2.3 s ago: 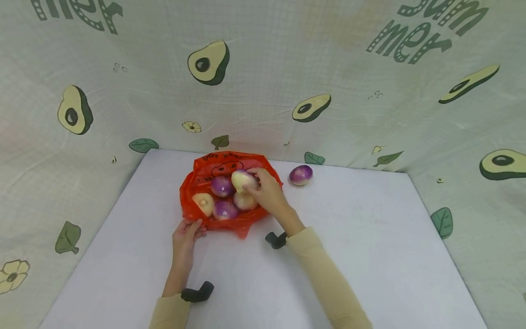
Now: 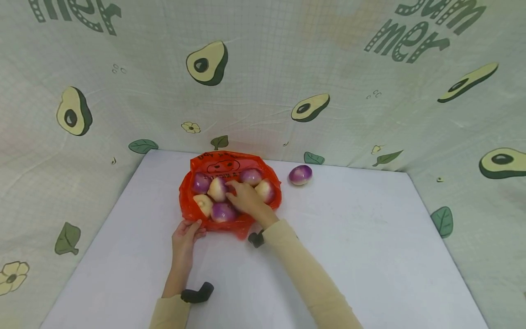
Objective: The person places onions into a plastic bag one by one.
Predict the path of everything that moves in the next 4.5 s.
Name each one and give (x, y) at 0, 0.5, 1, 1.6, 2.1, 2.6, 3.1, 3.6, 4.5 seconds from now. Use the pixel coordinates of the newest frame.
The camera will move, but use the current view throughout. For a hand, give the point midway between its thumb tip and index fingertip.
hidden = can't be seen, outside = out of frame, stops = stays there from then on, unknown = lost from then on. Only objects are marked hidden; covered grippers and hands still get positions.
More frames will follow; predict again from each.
purple and white onion: (219, 189) (227, 183) stops
right hand: (225, 189) (236, 183) (259, 172) (287, 165) (301, 170) (305, 171) (302, 172) stops

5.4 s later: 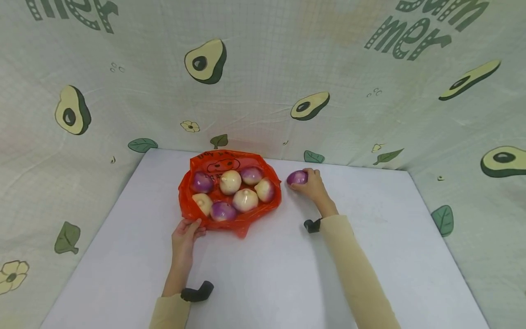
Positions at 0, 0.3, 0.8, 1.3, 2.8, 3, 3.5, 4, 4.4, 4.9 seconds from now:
purple and white onion: (298, 179) (298, 182) (298, 175) (290, 168) (228, 189) (227, 189) (221, 189) (219, 192) (219, 193) (223, 195)
right hand: (300, 178) (300, 180) (300, 174) (290, 167) (225, 192) (224, 191) (218, 192) (213, 199) (212, 201) (207, 213)

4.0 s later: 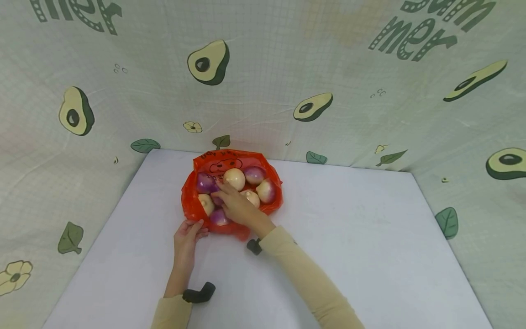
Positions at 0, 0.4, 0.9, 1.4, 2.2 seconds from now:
right hand: (215, 200) (214, 202) (209, 214) (218, 215) (213, 208)

